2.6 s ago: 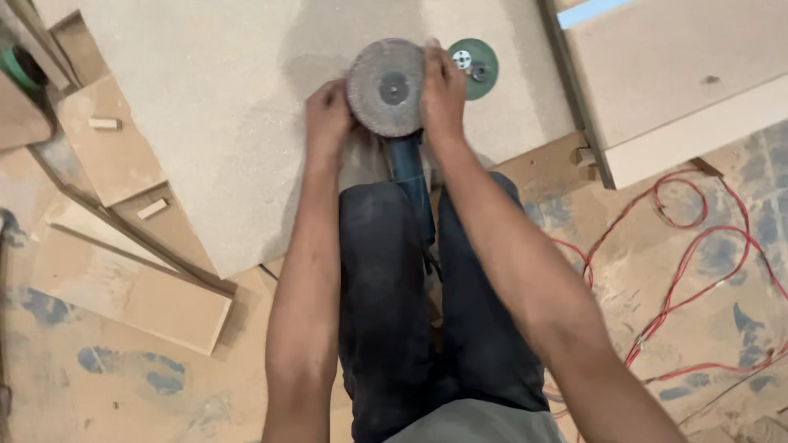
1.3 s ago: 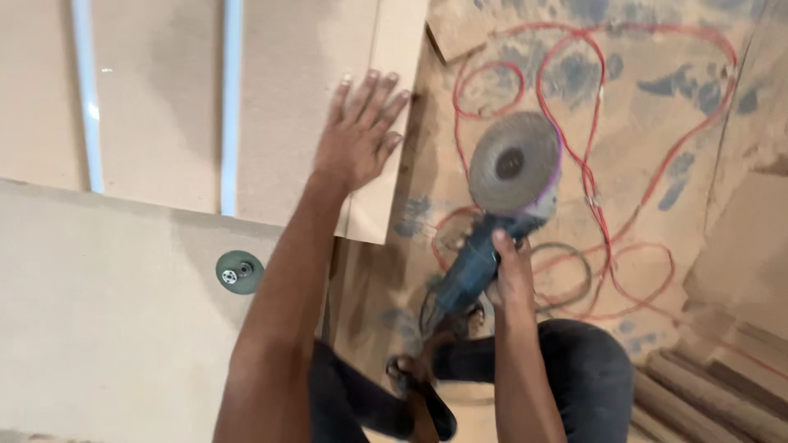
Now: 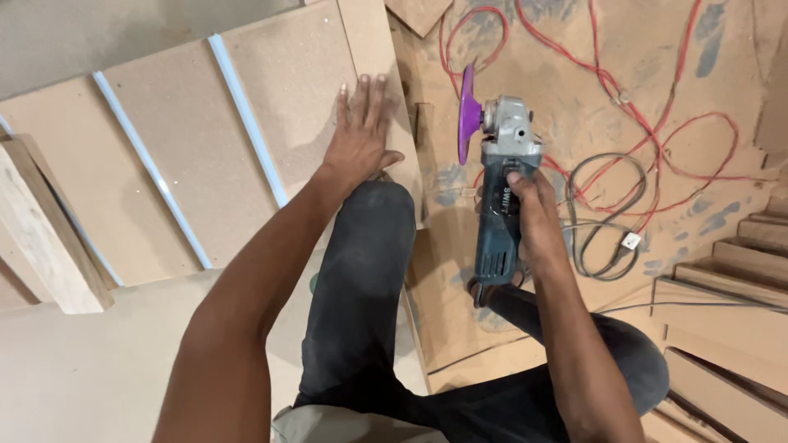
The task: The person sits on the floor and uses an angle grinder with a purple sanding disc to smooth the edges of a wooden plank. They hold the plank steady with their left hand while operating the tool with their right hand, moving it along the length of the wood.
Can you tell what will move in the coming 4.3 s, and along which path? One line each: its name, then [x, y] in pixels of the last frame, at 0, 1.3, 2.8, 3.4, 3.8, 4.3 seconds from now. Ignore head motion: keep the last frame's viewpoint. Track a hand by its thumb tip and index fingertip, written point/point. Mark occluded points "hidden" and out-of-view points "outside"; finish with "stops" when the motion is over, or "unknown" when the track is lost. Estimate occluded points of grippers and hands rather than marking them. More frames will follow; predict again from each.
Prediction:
angle grinder with purple sanding disc: [505, 182] [472, 164] [429, 60] [437, 131] [455, 206] [437, 141]
left hand: [401, 156]/[386, 88] [380, 161]/[384, 79] [380, 151]/[368, 55] [382, 158]/[371, 63] [379, 159]/[370, 67] [378, 156]/[366, 60]
right hand: [510, 173]/[497, 164] [460, 161]/[459, 154] [416, 47]/[415, 55] [426, 120]/[430, 127] [443, 198]/[446, 200] [425, 131]/[425, 141]

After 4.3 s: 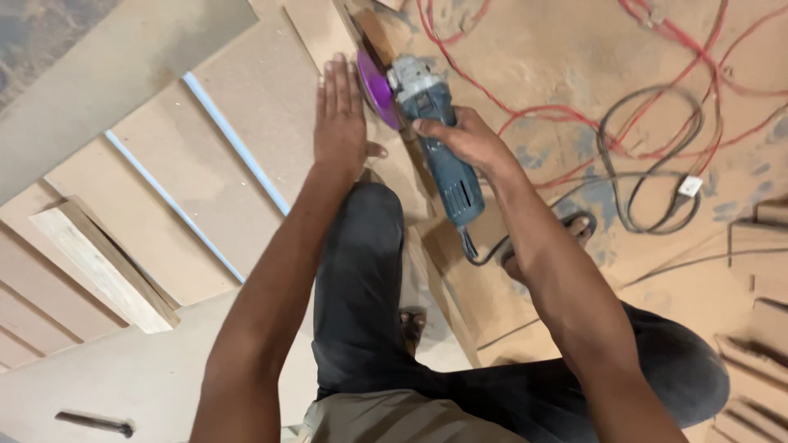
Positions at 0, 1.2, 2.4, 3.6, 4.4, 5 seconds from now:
angle grinder with purple sanding disc: [435, 130] [468, 187] [447, 162] [427, 103] [465, 180] [416, 68]
left hand: [386, 156]/[346, 66] [392, 154]/[357, 70] [367, 141]/[329, 42] [373, 136]/[336, 37] stops
right hand: [417, 125]/[424, 133] [451, 187]/[459, 188] [431, 159]/[436, 163] [411, 98]/[417, 102] [451, 176]/[456, 181] [397, 64]/[404, 72]

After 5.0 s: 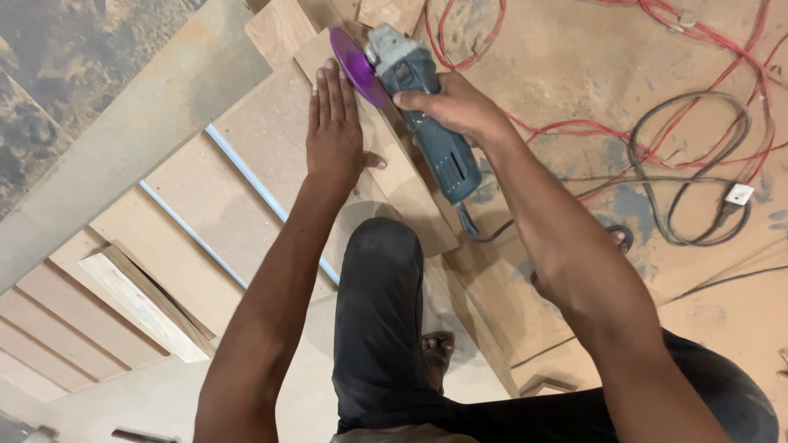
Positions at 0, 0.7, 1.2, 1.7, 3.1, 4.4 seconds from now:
angle grinder with purple sanding disc: [419, 101] [476, 199] [446, 166] [411, 94] [541, 223] [422, 108]
left hand: [382, 167]/[336, 74] [386, 167]/[341, 75] [383, 167]/[337, 72] [380, 161]/[334, 69] [353, 104]/[331, 37] [377, 158]/[334, 73]
right hand: [398, 100]/[408, 104] [457, 196]/[468, 197] [427, 161]/[436, 166] [390, 90]/[401, 93] [526, 220]/[527, 219] [404, 109]/[415, 111]

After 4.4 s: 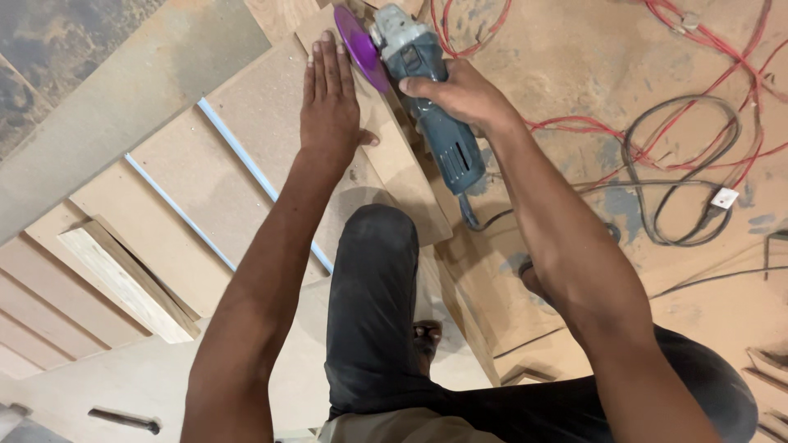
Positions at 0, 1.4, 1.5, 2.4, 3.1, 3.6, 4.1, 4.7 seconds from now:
angle grinder with purple sanding disc: [425, 89] [488, 182] [478, 180] [440, 113] [431, 92] [468, 169] [540, 226] [520, 237]
left hand: [375, 140]/[336, 49] [377, 149]/[352, 55] [379, 150]/[347, 56] [375, 140]/[344, 45] [373, 141]/[345, 46] [380, 141]/[349, 53] unknown
right hand: [406, 88]/[417, 92] [474, 181]/[476, 179] [464, 181]/[467, 179] [423, 114]/[429, 113] [416, 97]/[422, 93] [455, 170]/[458, 167] [527, 229]/[527, 215] [521, 218]/[513, 232]

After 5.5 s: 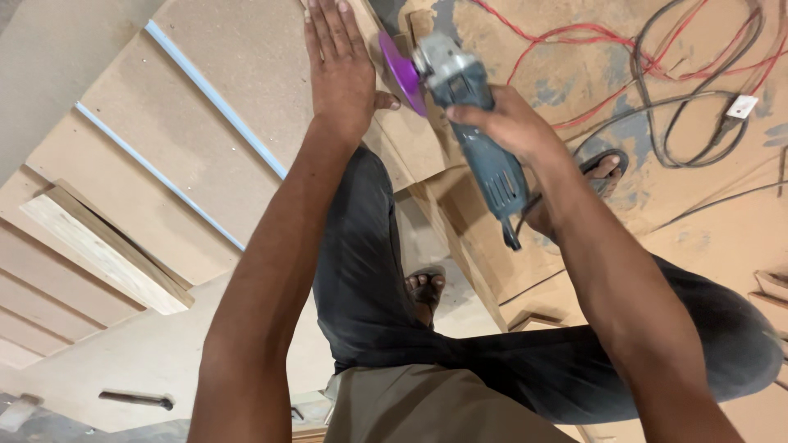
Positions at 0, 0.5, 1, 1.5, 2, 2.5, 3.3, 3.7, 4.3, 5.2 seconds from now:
angle grinder with purple sanding disc: [468, 113] [479, 117] [513, 187] [535, 203] [512, 182] [459, 93] [498, 149] [529, 207] [461, 93] [523, 200]
left hand: [399, 105]/[337, 6] [399, 101]/[346, 11] [405, 97]/[359, 38] [399, 101]/[389, 32] [393, 98]/[337, 2] [393, 101]/[335, 3] [401, 94]/[346, 9] [404, 97]/[347, 9] [398, 100]/[336, 5] [405, 97]/[349, 8]
right hand: [451, 116]/[457, 106] [462, 118]/[468, 115] [497, 186]/[503, 182] [522, 200]/[524, 196] [496, 182]/[501, 179] [440, 93]/[449, 92] [479, 150]/[488, 144] [512, 203]/[517, 199] [445, 92]/[452, 92] [508, 194]/[514, 192]

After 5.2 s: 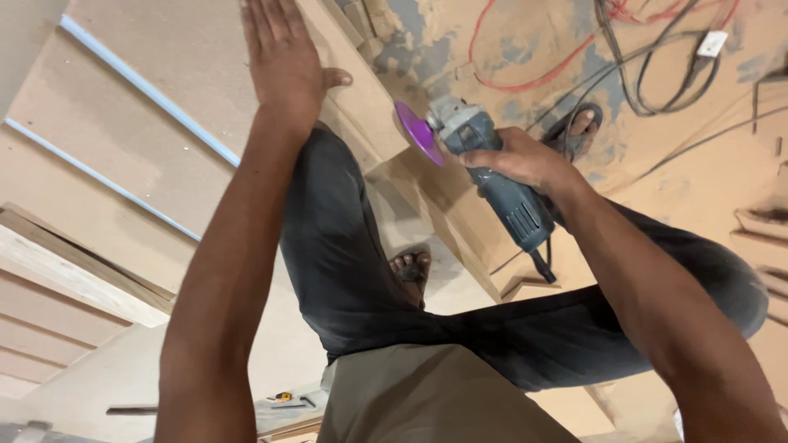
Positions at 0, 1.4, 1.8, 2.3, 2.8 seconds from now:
angle grinder with purple sanding disc: [485, 166] [417, 62] [373, 1] [453, 100] [486, 145]
right hand: [468, 161]/[477, 159] [398, 63]/[409, 66] outside/[365, 2] [433, 99]/[443, 97] [467, 141]/[475, 143]

